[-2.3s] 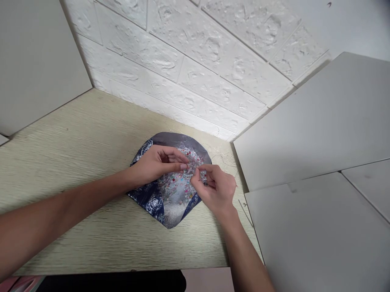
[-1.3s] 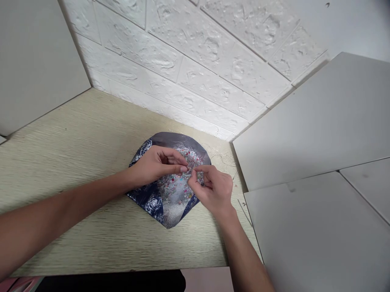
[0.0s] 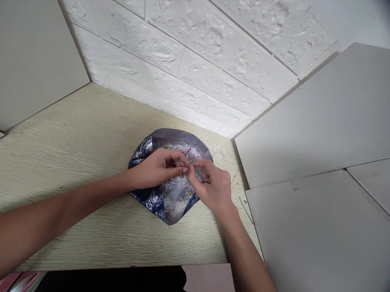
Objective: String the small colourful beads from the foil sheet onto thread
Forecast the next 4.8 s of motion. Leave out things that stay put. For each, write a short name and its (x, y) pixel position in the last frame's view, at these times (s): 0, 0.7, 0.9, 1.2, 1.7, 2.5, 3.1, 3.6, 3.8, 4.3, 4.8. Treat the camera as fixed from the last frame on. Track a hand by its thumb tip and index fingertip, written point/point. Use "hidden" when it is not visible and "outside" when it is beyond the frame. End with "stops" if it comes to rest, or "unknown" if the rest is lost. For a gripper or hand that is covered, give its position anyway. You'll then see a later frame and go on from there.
left hand: (191, 171)/(191, 172) (180, 180)/(182, 178) (180, 170)/(179, 169) (183, 187)/(181, 184) (184, 194)/(183, 199) (188, 165)/(188, 161) (188, 167)/(189, 163) (186, 181)/(187, 182) (184, 181)/(186, 184) (169, 182)/(176, 188) (170, 193)/(178, 199)
right hand: (192, 169)/(193, 170) (195, 168)/(196, 169) (195, 168)/(196, 168) (196, 168)/(196, 168) (195, 169)/(195, 168) (198, 168)/(199, 170) (194, 168)/(195, 169) (199, 168)/(200, 169) stops

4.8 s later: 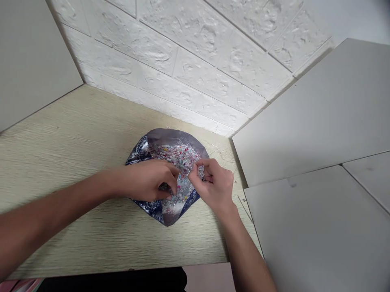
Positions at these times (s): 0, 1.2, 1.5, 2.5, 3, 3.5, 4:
thin beading thread: (194, 164) (194, 164) (194, 164) (188, 166) (186, 167) (187, 166) (197, 164)
left hand: (167, 194)/(176, 200) (175, 197)/(180, 198) (177, 197)/(182, 196) (178, 201)/(181, 199) (177, 200)/(187, 198) (178, 198)/(183, 199) (184, 181)/(186, 185)
right hand: (196, 167)/(197, 169) (195, 168)/(196, 169) (195, 168)/(196, 169) (190, 170)/(190, 171) (188, 170)/(189, 171) (189, 170)/(189, 171) (197, 169)/(199, 169)

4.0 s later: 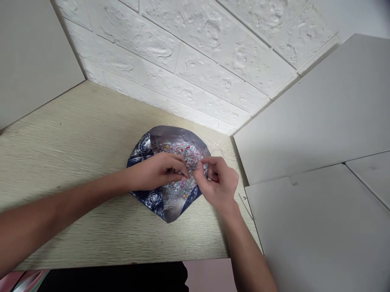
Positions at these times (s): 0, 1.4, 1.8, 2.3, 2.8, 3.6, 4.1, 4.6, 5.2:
thin beading thread: (199, 161) (195, 164) (193, 165) (191, 164) (191, 165) (187, 164) (189, 164) (191, 162) (198, 160)
left hand: (185, 178)/(188, 182) (187, 165)/(188, 160) (186, 166)/(188, 161) (187, 167)/(189, 163) (187, 169)/(186, 165) (183, 162)/(187, 162) (174, 176)/(178, 173) (180, 167)/(180, 170) (175, 148)/(177, 148)
right hand: (199, 166)/(201, 166) (198, 167)/(199, 169) (196, 168)/(198, 170) (195, 167)/(195, 168) (194, 168)/(194, 169) (189, 168)/(190, 168) (192, 167)/(193, 167) (193, 165)/(193, 166) (200, 163)/(200, 164)

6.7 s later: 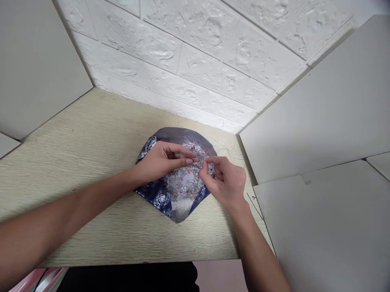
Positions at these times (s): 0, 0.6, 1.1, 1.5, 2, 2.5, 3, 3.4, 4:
thin beading thread: (203, 161) (203, 162) (200, 162) (198, 163) (195, 162) (188, 149) (173, 132) (191, 160) (195, 159)
left hand: (195, 162)/(195, 159) (193, 161)/(193, 158) (193, 159)/(192, 162) (194, 159)/(192, 162) (195, 161)/(189, 168) (179, 131)/(173, 141) (153, 115)/(158, 118) (192, 163)/(192, 165) (191, 163)/(190, 164)
right hand: (206, 163)/(207, 166) (205, 164)/(207, 166) (205, 166)/(207, 167) (203, 166)/(205, 166) (196, 167)/(198, 162) (200, 163)/(199, 162) (203, 163)/(203, 164) (194, 172)/(191, 155) (201, 163)/(195, 161)

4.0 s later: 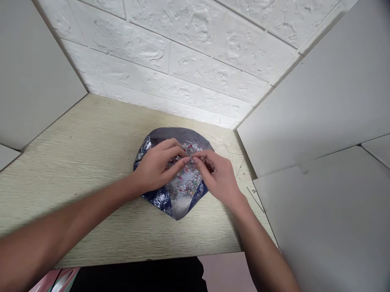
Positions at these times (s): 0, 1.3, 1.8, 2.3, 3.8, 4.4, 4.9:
thin beading thread: (191, 157) (194, 159) (193, 161) (193, 160) (191, 162) (191, 158) (178, 134)
left hand: (187, 161)/(187, 162) (191, 161)/(190, 157) (191, 162)/(189, 160) (191, 160)/(189, 158) (191, 165)/(188, 164) (189, 159)/(186, 161) (144, 113)/(141, 115)
right hand: (197, 161)/(191, 159) (198, 163)/(197, 166) (197, 164)/(195, 167) (198, 164)/(197, 167) (194, 165)/(192, 165) (197, 162)/(194, 161) (204, 156)/(200, 158)

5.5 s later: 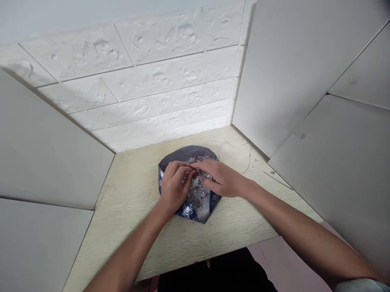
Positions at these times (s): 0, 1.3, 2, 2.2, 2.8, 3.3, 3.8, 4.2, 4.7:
thin beading thread: (194, 168) (199, 165) (214, 189) (215, 193) (213, 195) (212, 193) (202, 177) (203, 181) (201, 182)
left hand: (192, 172)/(193, 173) (193, 176)/(194, 177) (198, 185)/(199, 190) (199, 188)/(200, 193) (206, 196)/(209, 194) (199, 189)/(204, 188) (198, 187)/(203, 186) (196, 185)/(200, 183) (194, 184)/(194, 181)
right hand: (200, 179)/(186, 171) (201, 169)/(203, 172) (215, 193)/(211, 191) (218, 197)/(212, 194) (217, 199)/(211, 196) (217, 197)/(210, 192) (208, 182)/(202, 176) (207, 184)/(205, 185) (204, 185)/(203, 187)

